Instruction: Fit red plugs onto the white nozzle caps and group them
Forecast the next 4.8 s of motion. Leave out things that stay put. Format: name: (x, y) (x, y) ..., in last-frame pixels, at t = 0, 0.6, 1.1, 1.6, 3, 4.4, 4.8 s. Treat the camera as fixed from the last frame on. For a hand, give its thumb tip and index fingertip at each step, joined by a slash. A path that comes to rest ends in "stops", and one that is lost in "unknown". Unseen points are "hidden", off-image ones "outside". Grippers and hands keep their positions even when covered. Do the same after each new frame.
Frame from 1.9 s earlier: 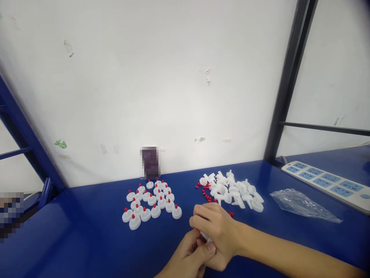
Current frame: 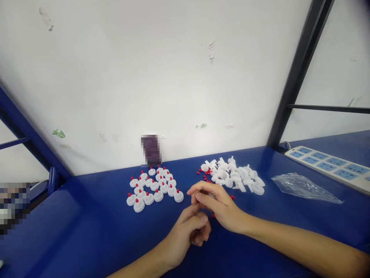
white nozzle cap with red plug: hidden (217, 201) (214, 209) (218, 207) (212, 214) (183, 202) hidden
white nozzle cap: hidden hidden hidden hidden hidden (221, 179) (210, 177)
left hand: (207, 216)/(211, 214) (210, 217)/(203, 199) (215, 224)/(210, 221) (210, 222)/(211, 200) (211, 229)/(210, 214) (185, 194)/(178, 198) (198, 213)/(204, 207)
right hand: (195, 194)/(188, 197) (210, 181)/(210, 199) (198, 189)/(210, 218) (201, 190)/(209, 217) (196, 193)/(210, 212) (221, 182)/(224, 180) (210, 179)/(215, 182)

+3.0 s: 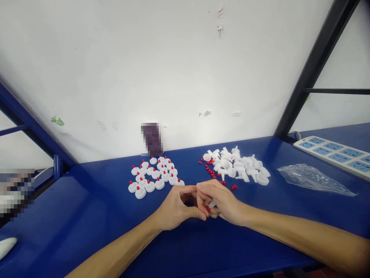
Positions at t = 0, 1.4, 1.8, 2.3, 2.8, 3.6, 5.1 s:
white nozzle cap with red plug: (213, 204) (183, 191) hidden hidden hidden hidden hidden
white nozzle cap: hidden (224, 169) (212, 166) (203, 169) (204, 175) (210, 183) (210, 201)
left hand: (212, 219)/(211, 203) (185, 182)/(178, 187) (199, 202)/(205, 196) (197, 200)/(202, 202) (196, 186)/(194, 186) (195, 188)/(192, 187) (194, 193)/(192, 206)
right hand: (196, 183)/(211, 202) (223, 172)/(226, 170) (212, 169)/(217, 171) (205, 173)/(204, 172) (202, 183)/(208, 183) (205, 196)/(204, 174) (204, 197)/(211, 200)

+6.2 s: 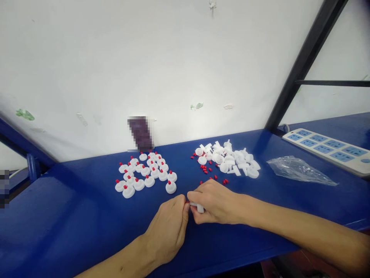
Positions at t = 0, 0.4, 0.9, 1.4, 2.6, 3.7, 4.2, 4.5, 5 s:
white nozzle cap: (199, 207) (199, 203) (180, 189) (159, 182) stops
small red plug: hidden hidden hidden hidden hidden (196, 169) (188, 172) (190, 174) (192, 173)
left hand: (185, 205)/(187, 219) (186, 200)/(187, 215) (170, 181)/(164, 197) (157, 179)/(149, 187) (153, 179)/(153, 188) unknown
right hand: (193, 208)/(198, 209) (192, 204)/(196, 205) (187, 194)/(183, 177) (205, 157)/(205, 155) (201, 161)/(204, 165) (199, 172)/(197, 172) (192, 174)/(187, 175) (193, 177)/(188, 178) (192, 176)/(190, 174)

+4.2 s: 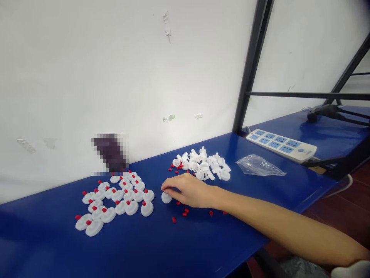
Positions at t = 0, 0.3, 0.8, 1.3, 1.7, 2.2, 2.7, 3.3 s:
white nozzle cap: (166, 197) (167, 197) (158, 198) (154, 213) (153, 215) (156, 219) (166, 241) (169, 249)
small red plug: (163, 190) (166, 191) (164, 192) (163, 213) (163, 212) (165, 227) (168, 260) (171, 275)
right hand: (167, 192)/(162, 193) (169, 195)/(164, 196) (163, 196)/(161, 194) (160, 219)/(156, 218) (157, 217)/(169, 214) (161, 237)/(172, 228) (158, 277)/(171, 232) outside/(176, 250)

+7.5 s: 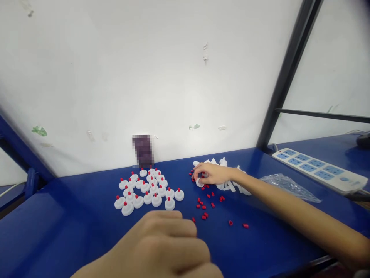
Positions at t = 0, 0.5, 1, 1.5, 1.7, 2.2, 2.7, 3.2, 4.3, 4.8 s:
white nozzle cap: (200, 182) (199, 183) (196, 184) (197, 190) (199, 191) (192, 215) (193, 214) (192, 213) (197, 210) (195, 210)
small red plug: hidden hidden hidden hidden hidden hidden hidden (185, 199) (187, 211) (196, 214)
left hand: (209, 268)/outside outside/(174, 263) (199, 262)/(179, 260) (197, 227)/(176, 240) (188, 204)/(191, 213) (185, 197)/(183, 204) (185, 198)/(185, 205) (185, 197)/(186, 202) (196, 213)/(195, 221) (198, 217)/(195, 222)
right hand: (201, 181)/(197, 184) (199, 183)/(196, 185) (196, 184)/(192, 186) (197, 190)/(194, 191) (198, 191)/(196, 193) (198, 213)/(188, 218) (199, 211)/(189, 214) (198, 208)/(194, 211) (194, 218)/(192, 212) (193, 218)/(198, 211)

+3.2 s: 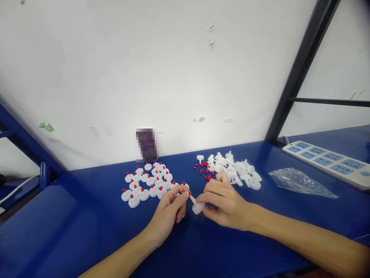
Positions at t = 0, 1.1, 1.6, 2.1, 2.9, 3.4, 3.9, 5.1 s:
white nozzle cap: (198, 207) (202, 204) (201, 204) (199, 205) (205, 220) (204, 216) (193, 212) hidden
small red plug: (190, 193) (192, 205) (201, 208) (205, 217) (209, 238) (205, 228) (190, 211) hidden
left hand: (190, 191)/(191, 196) (202, 207)/(200, 214) (204, 211)/(201, 216) (198, 210)/(202, 211) (224, 266)/(207, 236) (215, 242)/(206, 232) (196, 215)/(196, 208) (188, 208)/(193, 195)
right hand: (203, 202)/(200, 205) (199, 213)/(197, 206) (199, 212)/(204, 205) (198, 228)/(207, 212) (201, 254)/(216, 226) (195, 242)/(209, 226) (194, 228)/(204, 216) (212, 168)/(209, 165)

